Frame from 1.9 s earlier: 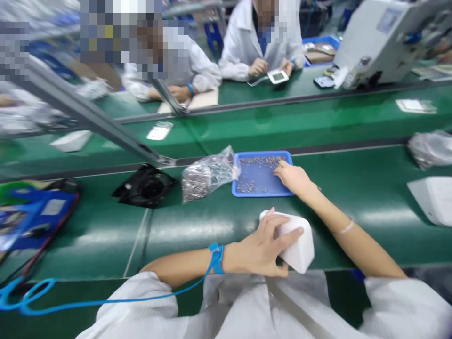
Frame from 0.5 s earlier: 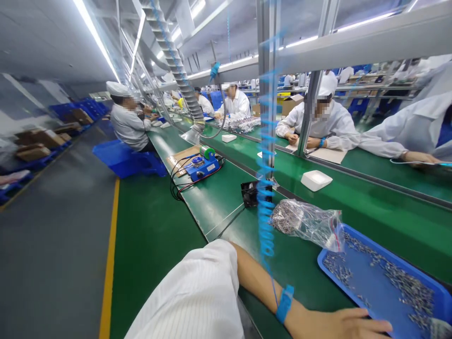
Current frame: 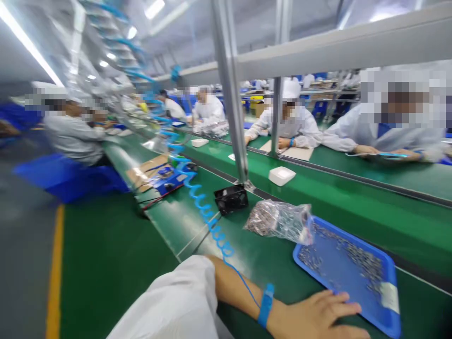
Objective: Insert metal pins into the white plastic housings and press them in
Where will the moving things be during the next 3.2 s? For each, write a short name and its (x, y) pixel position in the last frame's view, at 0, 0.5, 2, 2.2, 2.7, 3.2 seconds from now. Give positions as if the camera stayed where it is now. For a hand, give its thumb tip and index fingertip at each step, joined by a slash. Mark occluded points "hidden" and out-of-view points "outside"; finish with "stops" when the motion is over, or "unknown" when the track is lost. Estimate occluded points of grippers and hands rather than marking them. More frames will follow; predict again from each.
white plastic housing: hidden hidden (367, 326) (367, 328) (362, 324) (342, 308)
left hand: outside/(362, 329) (334, 333)/(365, 331) outside outside outside outside

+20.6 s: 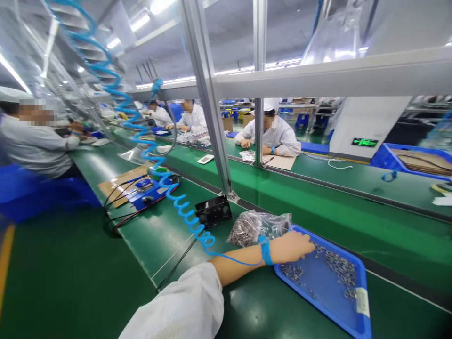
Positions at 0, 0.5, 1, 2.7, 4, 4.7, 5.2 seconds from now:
left hand: (306, 254)/(307, 253) (305, 256)/(304, 253) (302, 245)/(305, 250) unknown

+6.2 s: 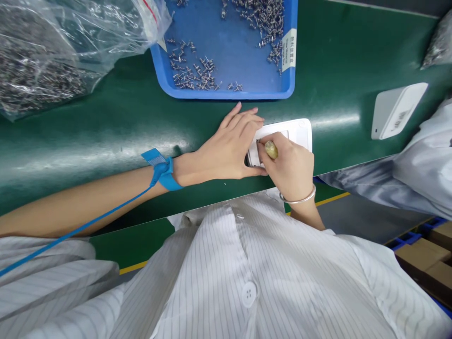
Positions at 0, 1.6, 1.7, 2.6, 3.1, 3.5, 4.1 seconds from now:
white plastic housing: (280, 139) (282, 145) (279, 146) stops
yellow-handled pressing tool: (270, 149) (363, 162) (326, 141) (291, 124) (298, 139) (302, 128) (286, 119)
left hand: (269, 174)/(268, 129) (266, 148)/(273, 121) (264, 143)/(272, 122) (269, 143)/(271, 126) (263, 143)/(270, 124) stops
right hand: (264, 144)/(264, 144) (387, 105)/(292, 141) (386, 99)/(286, 125) (308, 77)/(258, 105) (341, 110)/(280, 126) (348, 89)/(298, 109) (321, 63)/(305, 116)

